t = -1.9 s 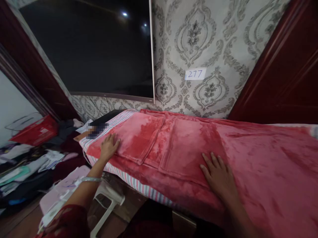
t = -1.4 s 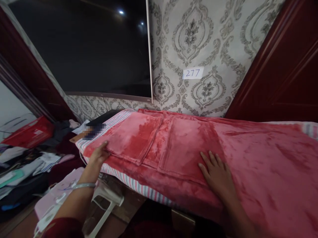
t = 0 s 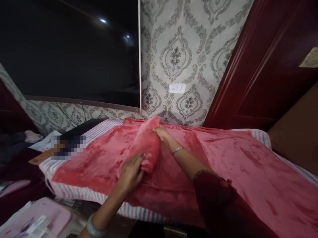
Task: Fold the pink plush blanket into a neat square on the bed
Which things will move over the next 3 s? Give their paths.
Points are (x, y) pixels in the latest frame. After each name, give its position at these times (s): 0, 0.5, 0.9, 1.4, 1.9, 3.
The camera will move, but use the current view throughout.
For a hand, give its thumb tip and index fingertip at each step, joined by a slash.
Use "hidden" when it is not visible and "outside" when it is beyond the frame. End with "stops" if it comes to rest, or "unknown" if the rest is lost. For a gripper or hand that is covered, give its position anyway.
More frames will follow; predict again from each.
folded pink plush blanket: (164, 155) (172, 151) (171, 153) (175, 152) (174, 153) (183, 153)
left hand: (141, 168)/(146, 157) (191, 171)/(196, 165) (192, 173)/(198, 167) (201, 178)/(207, 172) (207, 180)/(211, 174) (157, 176)/(157, 156)
right hand: (151, 129)/(151, 126) (190, 133)/(189, 131) (194, 138)/(194, 135) (200, 142)/(199, 138) (205, 151)/(206, 143) (210, 166)/(211, 156)

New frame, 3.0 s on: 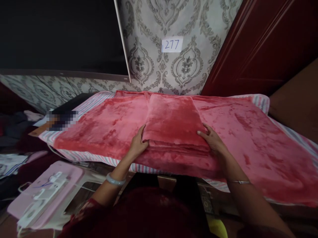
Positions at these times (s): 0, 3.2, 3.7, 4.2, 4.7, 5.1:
folded pink plush blanket: (174, 122) (123, 146) (170, 124) (168, 125) (171, 125) (169, 125)
left hand: (146, 142)/(146, 125) (95, 146)/(92, 139) unknown
right hand: (196, 131)/(199, 123) (163, 122)/(162, 111) (205, 122)/(209, 117) (210, 136)/(209, 132) (209, 151)/(213, 143) (210, 149)/(210, 145)

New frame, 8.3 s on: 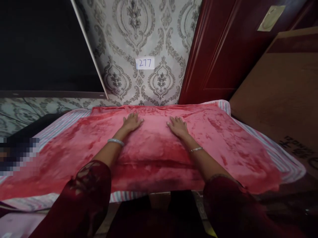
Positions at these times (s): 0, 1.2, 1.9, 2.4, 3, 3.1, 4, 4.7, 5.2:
folded pink plush blanket: (154, 139) (154, 139) (154, 139) (154, 139) (154, 139) (154, 139) (148, 140) (150, 147) (153, 147)
left hand: (143, 121)/(139, 114) (152, 146)/(151, 135) (160, 154)/(161, 141) (161, 154)/(161, 141) (132, 148)/(130, 138) (131, 149)/(129, 139) (122, 137)/(114, 132) (113, 148)/(110, 140) (149, 126)/(148, 120)
right hand: (167, 124)/(170, 118) (177, 145)/(172, 142) (173, 147)/(169, 147) (174, 144)/(171, 145) (176, 147)/(176, 138) (176, 148)/(176, 139) (187, 146)/(190, 138) (191, 155)/(191, 143) (159, 124)/(160, 118)

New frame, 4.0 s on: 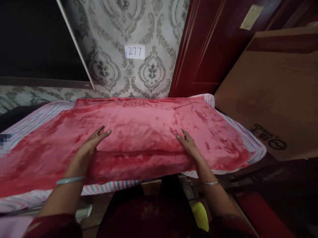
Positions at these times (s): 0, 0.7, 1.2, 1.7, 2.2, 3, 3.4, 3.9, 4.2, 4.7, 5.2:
folded pink plush blanket: (139, 131) (141, 139) (145, 141) stops
left hand: (112, 129)/(103, 125) (103, 140)/(99, 132) (140, 117)/(139, 112) (146, 122)/(143, 116) (145, 121)/(141, 116) (125, 114)/(125, 115) (125, 113)/(125, 114) (126, 112)/(125, 112) (126, 111)/(125, 113) (130, 109)/(128, 106) (160, 112)/(161, 113)
right hand: (176, 135)/(179, 128) (180, 142)/(180, 132) (150, 115)/(151, 110) (149, 119)/(150, 116) (149, 120)/(150, 116) (160, 116)/(160, 119) (159, 114)/(159, 117) (163, 116)/(165, 114) (164, 118)/(166, 114) (177, 117)/(171, 115) (172, 117)/(169, 116)

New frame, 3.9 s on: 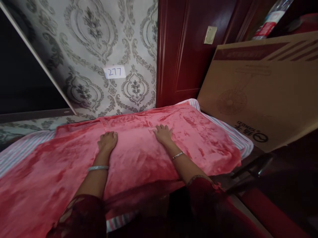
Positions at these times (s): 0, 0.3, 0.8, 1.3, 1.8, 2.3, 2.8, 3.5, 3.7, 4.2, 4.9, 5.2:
left hand: (115, 133)/(114, 133) (115, 132)/(114, 134) (119, 129)/(116, 127) (150, 127)/(151, 127) (150, 127)/(151, 126) (150, 127)/(151, 126) (151, 127)/(151, 126) (151, 127)/(151, 126) (151, 127)/(151, 125) (153, 127)/(152, 125) (155, 128)/(152, 126) (155, 129)/(153, 126)
right hand: (153, 130)/(155, 127) (155, 132)/(156, 127) (168, 129)/(162, 127) (163, 129)/(160, 128) (165, 126)/(163, 127) (163, 126)/(161, 128) (165, 125)/(162, 126) (164, 129)/(164, 129) (164, 129)/(163, 129) (165, 126)/(162, 127) (161, 122)/(164, 129) (164, 124)/(167, 128)

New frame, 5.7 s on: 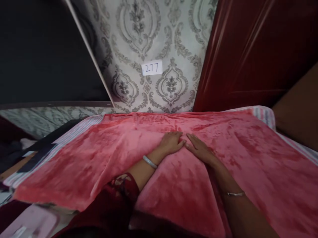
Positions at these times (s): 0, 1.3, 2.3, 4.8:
folded pink plush blanket: (169, 177) (169, 177) (169, 177) (155, 163)
left hand: (185, 141)/(183, 134) (142, 139)/(141, 133) (146, 181)/(149, 161) (114, 162)/(116, 160)
right hand: (183, 145)/(184, 136) (176, 143)/(178, 137) (156, 177)/(158, 159) (209, 172)/(211, 161)

